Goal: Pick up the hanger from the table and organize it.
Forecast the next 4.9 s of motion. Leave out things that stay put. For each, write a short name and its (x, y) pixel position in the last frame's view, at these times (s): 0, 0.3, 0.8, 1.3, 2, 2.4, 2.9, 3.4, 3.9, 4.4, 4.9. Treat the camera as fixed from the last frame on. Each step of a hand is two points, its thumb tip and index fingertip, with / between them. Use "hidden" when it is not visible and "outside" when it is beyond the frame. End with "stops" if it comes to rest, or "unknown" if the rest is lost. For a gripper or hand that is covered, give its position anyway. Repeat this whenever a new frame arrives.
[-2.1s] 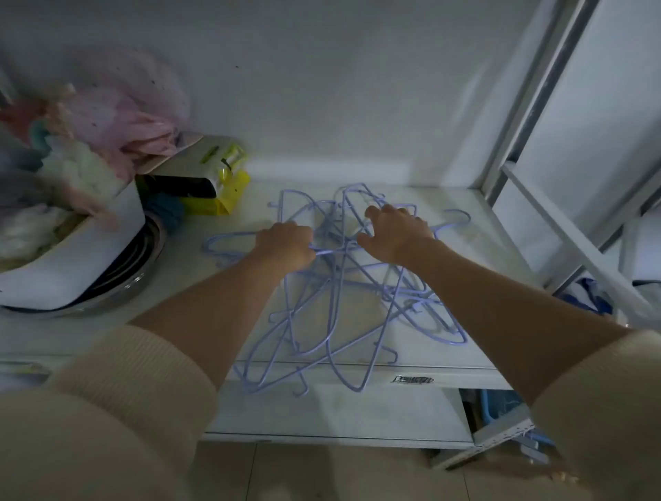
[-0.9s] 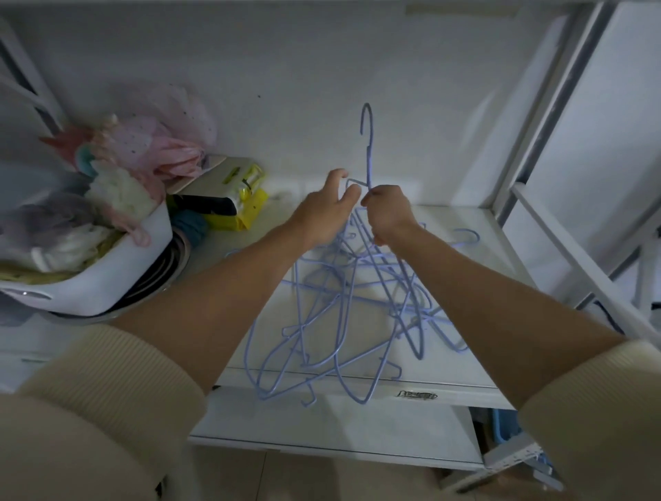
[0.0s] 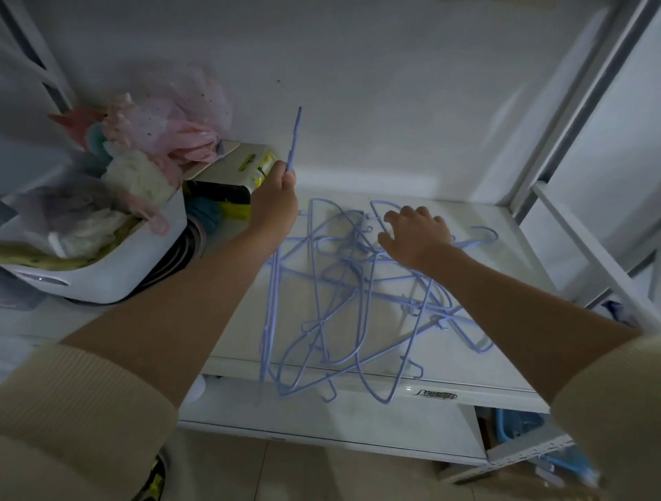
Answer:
lavender plastic hanger: (276, 258) (264, 266) (269, 267) (323, 234) (327, 248) (307, 253) (317, 255) (297, 255) (294, 251) (315, 249) hidden
lavender plastic hanger: (343, 277) (343, 277) (364, 264) (360, 235) (337, 249) (311, 253) (321, 255) (301, 255) (299, 251) (321, 249) hidden
lavender plastic hanger: (395, 294) (395, 294) (395, 294) (395, 294) (395, 294) (395, 294) (395, 294) (395, 294) (405, 290) (381, 268) (345, 262)
left hand: (284, 174)/(290, 187) (273, 186)/(277, 200) (278, 186)/(282, 202) (314, 158)/(320, 167) (321, 168)/(332, 170) (309, 181)/(322, 183) (322, 192)/(336, 195) (302, 195)/(314, 198) (299, 187)/(312, 190) (327, 180)/(335, 181) (338, 185)/(355, 174)
right hand: (382, 231)/(389, 216) (369, 258)/(383, 255) (381, 237)/(374, 242) (354, 187)/(342, 189) (340, 191)/(336, 215) (408, 237)/(419, 226) (403, 266)/(418, 249) (355, 264)/(360, 253) (384, 241)/(374, 232) (385, 170)/(385, 181) (351, 168)/(339, 167)

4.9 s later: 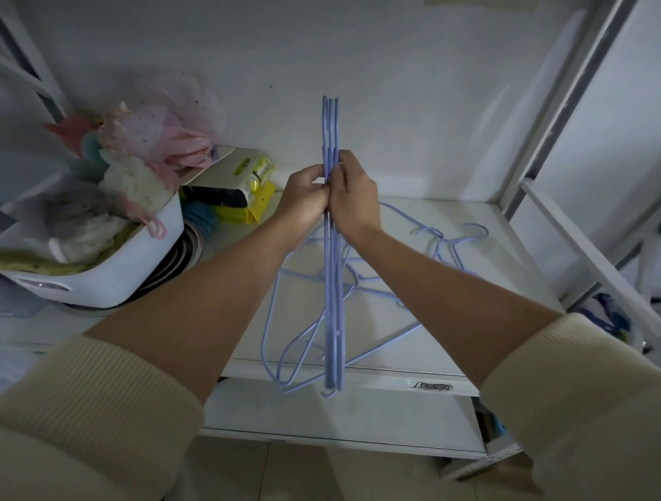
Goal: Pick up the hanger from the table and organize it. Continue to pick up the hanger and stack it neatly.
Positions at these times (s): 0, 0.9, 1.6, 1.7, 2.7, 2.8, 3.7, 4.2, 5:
lavender plastic hanger: (340, 258) (372, 260) hidden hidden hidden hidden hidden hidden hidden
lavender plastic hanger: (407, 283) (407, 283) (426, 285) (427, 284) (429, 257) (397, 260) hidden hidden hidden
stack of lavender hangers: (334, 258) (359, 261) (373, 261) (373, 261) (358, 253) (358, 253) (265, 274) (213, 297) (220, 294)
left hand: (331, 186)/(347, 174) (362, 200)/(369, 197) (375, 204)/(382, 201) (374, 205)/(383, 202) (364, 187)/(373, 183) (368, 188)/(376, 184) (259, 205)/(261, 204) (210, 232)/(213, 228) (211, 233)/(217, 227)
right hand: (343, 169)/(331, 168) (444, 246)/(446, 240) (451, 263)/(447, 262) (436, 251)/(439, 265) (417, 178)/(407, 179) (386, 185)/(376, 189) (300, 210)/(300, 212) (262, 252)/(268, 239) (261, 271)/(270, 259)

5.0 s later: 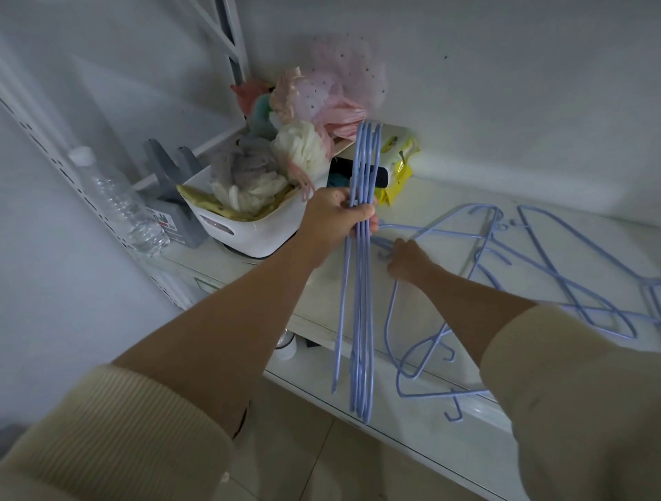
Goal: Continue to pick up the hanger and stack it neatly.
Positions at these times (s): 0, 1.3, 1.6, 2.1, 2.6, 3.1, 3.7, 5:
lavender plastic hanger: (429, 274) (558, 276) (622, 274) (634, 301) (589, 295) (492, 266) hidden hidden
lavender plastic hanger: hidden (490, 264) (490, 264) (490, 264) (490, 264) hidden hidden (510, 268)
stack of lavender hangers: (362, 274) (455, 234) (467, 240) (462, 252) (475, 262) (488, 266) (500, 271) (505, 271)
left hand: (368, 209)/(374, 204) (480, 153)/(493, 145) (501, 160)/(513, 156) (498, 171)/(505, 168) (510, 180)/(519, 177) (515, 189)/(523, 183) (535, 196)/(541, 193) (532, 201)/(542, 203)
right hand: (391, 258)/(400, 248) (549, 235)/(547, 226) (560, 251)/(544, 230) (588, 266)/(566, 253) (595, 219)/(576, 210) (522, 162)/(501, 192) (572, 186)/(542, 183) (582, 293)/(574, 292)

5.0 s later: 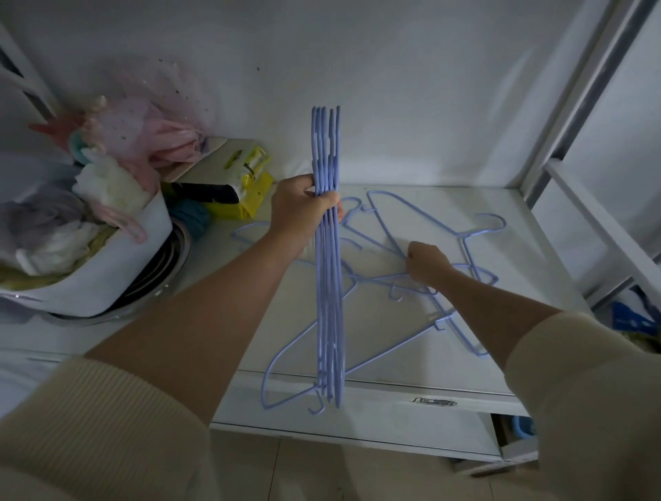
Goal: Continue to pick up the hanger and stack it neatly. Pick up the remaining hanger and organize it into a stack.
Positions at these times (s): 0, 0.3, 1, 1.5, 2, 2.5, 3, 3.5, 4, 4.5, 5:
lavender plastic hanger: (356, 253) (361, 236) (356, 194) (327, 226) (334, 236) (343, 250) (347, 264) (338, 278) hidden hidden hidden
stack of lavender hangers: (328, 263) (308, 242) (306, 246) (314, 254) (315, 260) (329, 269) (322, 284) (321, 282) (340, 276) (345, 275) (349, 273)
left hand: (333, 197)/(338, 197) (313, 173)/(319, 179) (307, 166)/(315, 172) (309, 180)/(317, 182) (312, 186)/(313, 171) (332, 190)/(332, 176) (328, 209)/(332, 188) (326, 203)/(330, 186) (341, 209)/(347, 190) (360, 209)/(365, 203) (364, 209)/(368, 204)
right hand: (415, 259)/(412, 259) (405, 233)/(399, 238) (408, 218)/(405, 217) (328, 256)/(336, 260) (321, 274)/(327, 279) (326, 218)/(338, 214) (337, 192)/(325, 192) (324, 190)/(317, 194) (337, 189)/(329, 193) (438, 245)/(448, 238) (467, 264)/(470, 260)

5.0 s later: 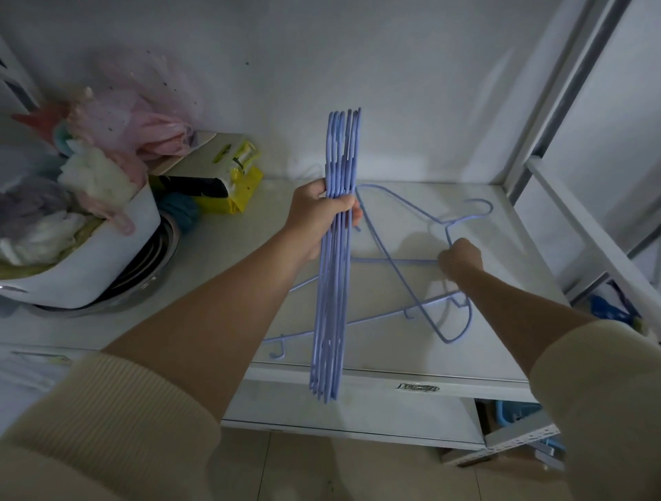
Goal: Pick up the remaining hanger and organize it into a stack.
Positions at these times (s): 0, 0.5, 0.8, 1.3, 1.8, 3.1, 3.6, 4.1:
lavender plastic hanger: (423, 253) (416, 235) (383, 228) (349, 258) hidden hidden hidden hidden
lavender plastic hanger: (351, 292) (351, 292) (351, 292) (351, 292) (351, 292) (345, 294) (361, 289) (384, 276)
stack of lavender hangers: (336, 263) (329, 256) (329, 255) (324, 256) (283, 262) (263, 274) (269, 276) (285, 280)
left hand: (350, 201)/(354, 196) (341, 192)/(345, 186) (341, 187)/(341, 176) (328, 182)/(329, 172) (293, 200)/(296, 183) (274, 218)/(271, 207) (291, 220)/(287, 206) (314, 216)/(313, 202)
right hand: (451, 256)/(454, 253) (412, 211)/(404, 196) (388, 189)/(395, 168) (332, 184)/(330, 183) (301, 200)/(284, 189) (327, 255)/(344, 244) (354, 239)/(355, 235) (378, 192)/(372, 193)

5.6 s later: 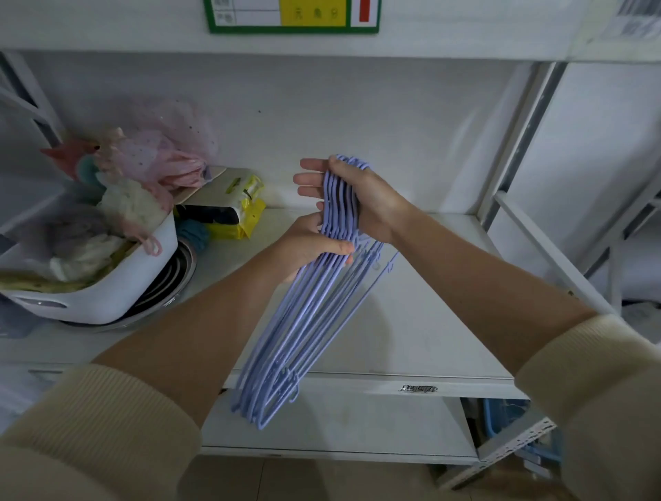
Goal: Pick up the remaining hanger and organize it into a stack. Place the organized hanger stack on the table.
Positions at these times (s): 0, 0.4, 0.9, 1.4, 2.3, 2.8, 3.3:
stack of lavender hangers: (322, 284) (329, 276) (341, 259) (342, 252) (350, 298) (355, 313) (354, 319)
left hand: (352, 246)/(354, 232) (342, 259)/(333, 236) (305, 230)/(311, 221) (303, 218)/(308, 215) (329, 269)/(321, 270) (330, 289)/(329, 288) (334, 295)/(330, 296)
right hand: (330, 163)/(302, 172) (342, 163)/(325, 167) (326, 179)/(334, 184) (374, 222)/(367, 226) (375, 270)/(365, 270) (381, 296)/(381, 293) (379, 297)/(377, 295)

